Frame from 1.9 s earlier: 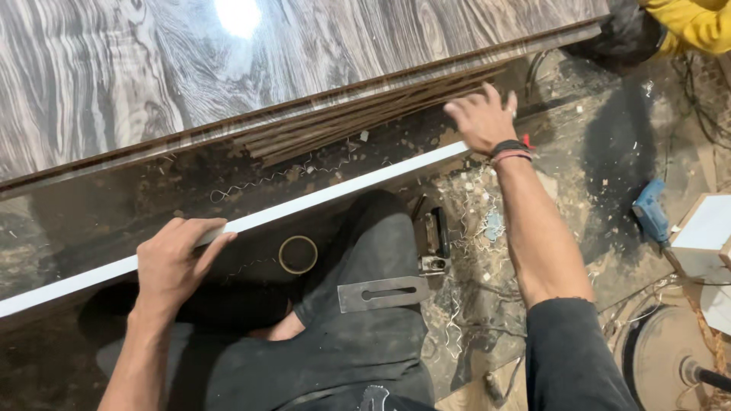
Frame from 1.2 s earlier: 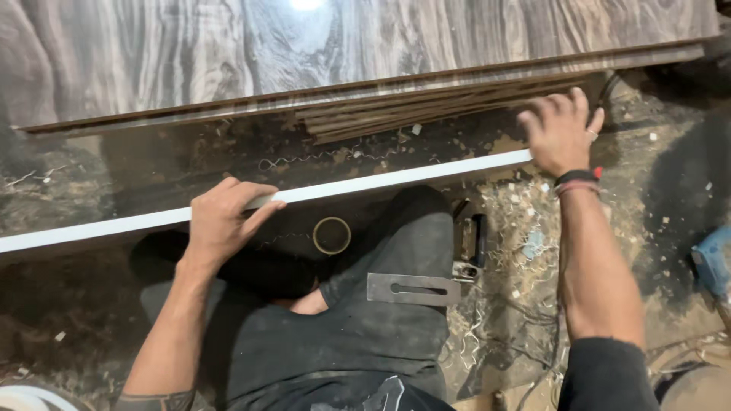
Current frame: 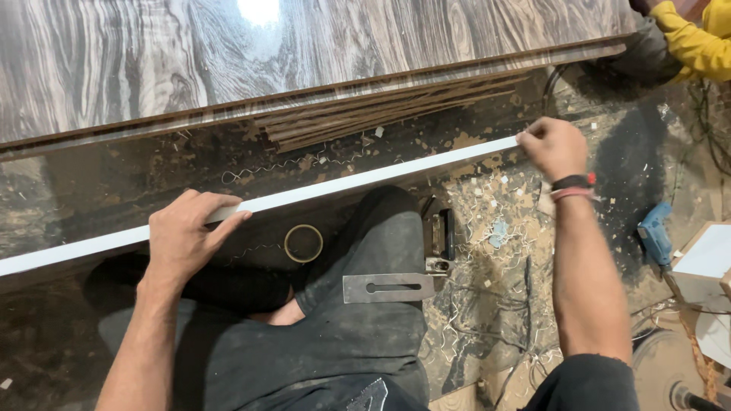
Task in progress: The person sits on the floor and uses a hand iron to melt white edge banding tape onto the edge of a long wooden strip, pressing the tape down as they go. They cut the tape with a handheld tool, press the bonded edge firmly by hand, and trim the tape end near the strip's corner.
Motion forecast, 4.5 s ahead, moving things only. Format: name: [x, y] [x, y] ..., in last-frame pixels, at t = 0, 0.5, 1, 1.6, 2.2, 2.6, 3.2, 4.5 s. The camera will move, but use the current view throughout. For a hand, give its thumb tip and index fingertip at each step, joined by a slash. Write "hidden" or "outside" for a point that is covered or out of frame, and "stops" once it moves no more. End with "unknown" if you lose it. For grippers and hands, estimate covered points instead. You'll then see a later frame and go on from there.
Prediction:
metal hand iron with black handle: [439, 237] [439, 237] [439, 237] [439, 237] [439, 237] [439, 237] [439, 237] [515, 158]
long wooden board: [211, 228] [212, 229] [215, 227] [214, 228] [203, 227] [181, 232] [289, 209] [295, 207]
white edge banding tape: [254, 204] [254, 205] [256, 205] [239, 211] [211, 214] [194, 217] [284, 199] [301, 196]
left hand: [247, 215]/[234, 202] [246, 215]/[234, 204] [246, 216]/[235, 203] [244, 216]/[233, 204] [250, 215]/[236, 206] [195, 229]/[184, 212] [293, 208]/[286, 197] [304, 203]/[294, 193]
right hand: [517, 136]/[526, 136] [501, 154]/[500, 158] [475, 108]/[472, 107] [237, 191]/[238, 151] [298, 175]/[298, 142] [237, 222]/[231, 190] [433, 175]/[439, 136] [538, 110]/[535, 118]

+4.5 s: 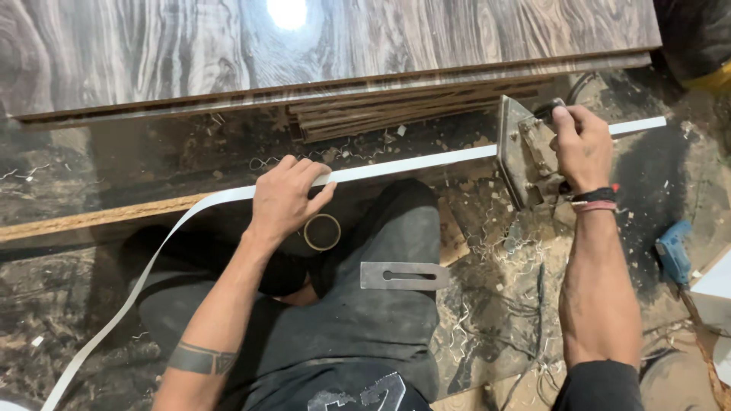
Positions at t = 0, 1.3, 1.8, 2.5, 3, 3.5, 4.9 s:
metal hand iron with black handle: [537, 154] [517, 142] [292, 185] [496, 145] [517, 145] [517, 146] [526, 138]
long wooden board: [326, 186] [328, 187] [288, 192] [302, 191] [314, 188] [330, 184] [316, 188]
white edge banding tape: [331, 177] [328, 178] [264, 186] [257, 190] [349, 171] [316, 177] [308, 182]
left hand: [334, 184]/[325, 174] [333, 185]/[327, 173] [263, 195]/[253, 188] [248, 201]/[241, 185] [361, 184]/[352, 162] [315, 185]/[313, 172] [302, 193]/[299, 178]
right hand: [562, 112]/[558, 119] [539, 105]/[538, 115] [290, 141]/[302, 136] [524, 106]/[524, 115] [545, 106]/[544, 116] [543, 108]/[542, 120] [549, 95]/[548, 107]

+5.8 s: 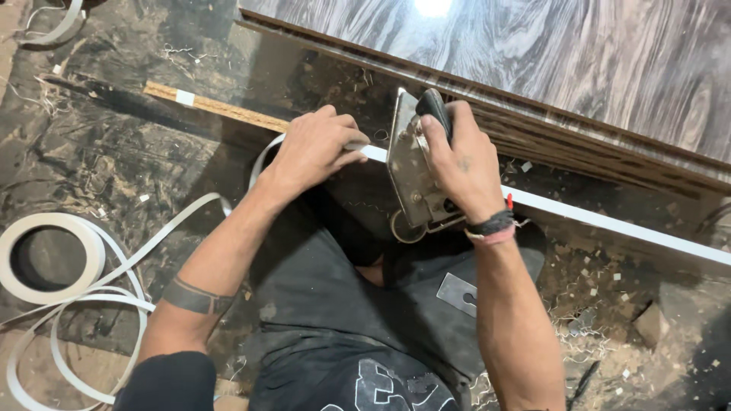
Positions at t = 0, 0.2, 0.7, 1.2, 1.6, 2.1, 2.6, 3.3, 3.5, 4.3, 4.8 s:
metal hand iron with black handle: [420, 162] [489, 179] [677, 239] [423, 167] [355, 150] [553, 196] [664, 232] [366, 161] [471, 181] [553, 304] [548, 291]
long wooden board: [417, 174] [431, 180] [444, 187] [414, 179] [410, 172] [433, 184] [447, 191] [427, 184] [434, 185] [448, 193] [450, 194]
white edge banding tape: [371, 152] [371, 155] [383, 161] [363, 154] [330, 140] [348, 149] [387, 164] [325, 143] [348, 151] [414, 175] [400, 168]
left hand: [362, 160]/[362, 147] [360, 160]/[363, 145] [360, 162]/[362, 146] [352, 161]/[353, 148] [319, 148]/[319, 131] [315, 149]/[315, 132] [312, 150]/[309, 137] [314, 148]/[318, 133] [313, 151]/[314, 134] [288, 145]/[292, 132] [305, 150]/[308, 135]
right hand: [429, 120]/[443, 119] [505, 147]/[517, 145] [727, 215]/[715, 230] [441, 125]/[449, 122] [370, 95]/[384, 95] [573, 168]/[578, 167] [689, 205]/[685, 213] [366, 122]/[374, 114] [475, 146]/[482, 133] [541, 286]/[546, 291] [670, 201]/[666, 202]

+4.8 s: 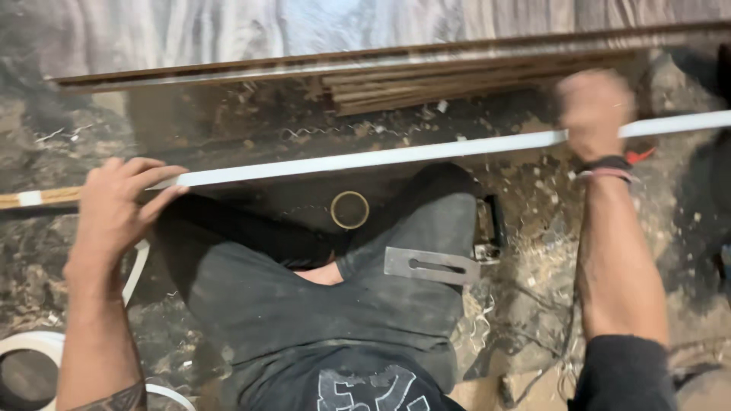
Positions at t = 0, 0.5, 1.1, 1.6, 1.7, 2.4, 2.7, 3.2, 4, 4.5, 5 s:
metal hand iron with black handle: [489, 228] [489, 228] [489, 228] [489, 228] [489, 228] [489, 228] [489, 228] [489, 228] [489, 228] [494, 226] [555, 180]
long wooden board: [354, 170] [312, 169] [336, 169] [318, 170] [315, 170] [333, 171] [334, 169] [356, 167] [488, 146] [517, 145] [515, 154]
white edge banding tape: [286, 168] [222, 170] [258, 169] [215, 171] [217, 171] [252, 170] [231, 170] [203, 173] [333, 148] [329, 160] [330, 165]
left hand: [182, 190]/[179, 174] [184, 184]/[182, 163] [184, 186]/[181, 170] [184, 185]/[181, 169] [187, 186]/[183, 172] [180, 188]/[176, 171] [181, 185]/[177, 172] [182, 186]/[174, 166] [331, 171]/[326, 141] [326, 169]/[317, 156] [328, 176]/[317, 164]
right hand: [564, 89]/[563, 92] [177, 160]/[170, 111] [469, 136]/[473, 88] [292, 116]/[291, 99] [255, 139]/[252, 134] [510, 90]/[506, 90] [251, 184]/[232, 129] [269, 160]/[257, 155] [471, 151]/[505, 115] [487, 207]/[500, 207] [599, 155]/[603, 148]

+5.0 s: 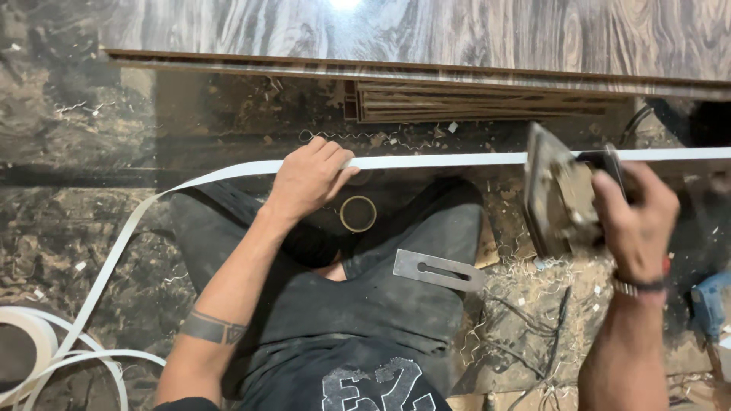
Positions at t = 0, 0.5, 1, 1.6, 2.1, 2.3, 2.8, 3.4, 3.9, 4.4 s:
metal hand iron with black handle: [565, 194] [414, 164] [476, 155] [435, 157] [329, 161] [417, 154] [470, 153] [305, 165] stops
long wooden board: [531, 168] [514, 170] [512, 170] [497, 173] [468, 168] [488, 167] [490, 172] [462, 167] [476, 164] [472, 167]
white edge banding tape: [360, 162] [357, 166] [332, 167] [317, 168] [284, 166] [286, 165] [288, 171] [274, 165] [279, 164] [256, 162]
left hand: [356, 173]/[348, 161] [352, 176]/[340, 166] [329, 175]/[317, 165] [308, 180]/[299, 166] [281, 176]/[272, 163] [279, 175]/[271, 162] [279, 180]/[273, 165] [261, 165]/[262, 166] [276, 162]/[277, 162] [267, 160]/[260, 158]
right hand: [602, 177]/[604, 172] [418, 126]/[426, 119] [492, 126]/[498, 116] [451, 126]/[456, 123] [328, 132]/[340, 120] [431, 126]/[440, 118] [499, 124]/[496, 127] [303, 125]/[315, 122] stops

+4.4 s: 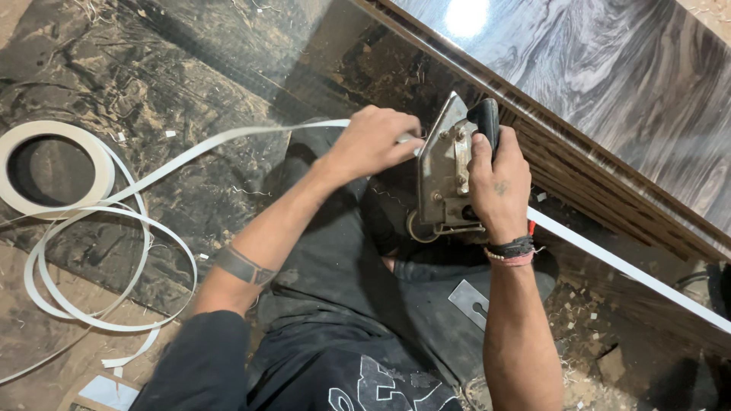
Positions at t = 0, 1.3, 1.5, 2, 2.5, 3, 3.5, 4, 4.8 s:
metal hand iron with black handle: [452, 169] [579, 237] [587, 244] [588, 245] [541, 217] [422, 153] [425, 154] [428, 156] [585, 242]
white edge banding tape: [409, 140] [431, 160] [434, 162] [501, 195] [424, 159] [372, 130] [373, 126] [374, 127] [419, 159]
left hand: [421, 145]/[411, 138] [423, 160]/[424, 146] [416, 168]/[422, 150] [502, 186]/[508, 172] [416, 163]/[423, 149] [405, 162]/[415, 127] [403, 164]/[414, 129] [407, 163]/[415, 133] [414, 155]/[418, 153]
right hand: [480, 135]/[484, 140] [621, 223]/[617, 227] [631, 230]/[624, 234] [630, 232]/[624, 236] [578, 198]/[578, 197] [439, 124]/[453, 120] [439, 125]/[452, 125] [445, 125]/[457, 125] [621, 225]/[612, 229]

